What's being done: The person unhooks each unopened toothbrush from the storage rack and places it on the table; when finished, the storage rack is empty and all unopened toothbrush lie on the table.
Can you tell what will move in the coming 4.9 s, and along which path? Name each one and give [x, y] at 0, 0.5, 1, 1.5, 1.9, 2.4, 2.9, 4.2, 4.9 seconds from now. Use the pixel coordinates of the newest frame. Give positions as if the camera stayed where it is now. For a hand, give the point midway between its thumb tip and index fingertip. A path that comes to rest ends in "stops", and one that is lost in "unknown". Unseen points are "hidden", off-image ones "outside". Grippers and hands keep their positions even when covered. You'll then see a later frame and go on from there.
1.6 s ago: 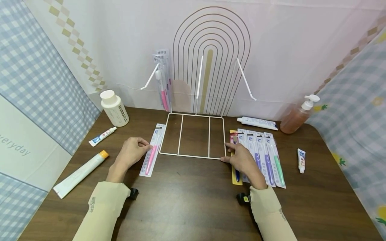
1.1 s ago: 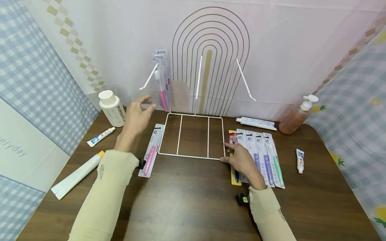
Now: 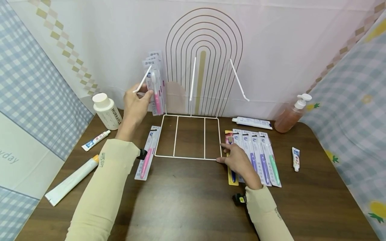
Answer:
packaged pink toothbrush: [155, 88] [154, 89] [159, 100] [151, 129] [141, 143] [139, 149] [140, 151] [139, 156] [139, 156]
packaged purple toothbrush: hidden hidden hidden [157, 84] [157, 84] [157, 84] [157, 84] [157, 84] [162, 90]
left hand: [153, 89] [152, 91] [156, 97] [152, 121] [143, 134] [141, 140] [141, 143] [154, 92] [158, 97]

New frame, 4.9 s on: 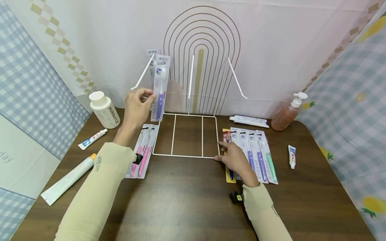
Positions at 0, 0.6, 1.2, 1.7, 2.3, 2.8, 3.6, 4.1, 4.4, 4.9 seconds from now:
packaged purple toothbrush: [160, 88] [141, 130] [133, 140] [132, 145] [133, 149] [134, 152] stops
packaged pink toothbrush: hidden [157, 76] [157, 76] [157, 76] [157, 76] [157, 76] [156, 77] [158, 80] [158, 82] [158, 90]
left hand: [156, 95] [140, 127] [133, 135] [132, 141] [131, 148] [136, 126] [156, 87] [157, 89] [156, 91] [154, 97]

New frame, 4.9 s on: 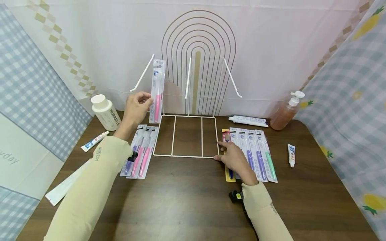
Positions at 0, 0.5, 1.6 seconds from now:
packaged pink toothbrush: [157, 92] [144, 119] [126, 146]
left hand: [154, 99] [141, 121] [124, 145]

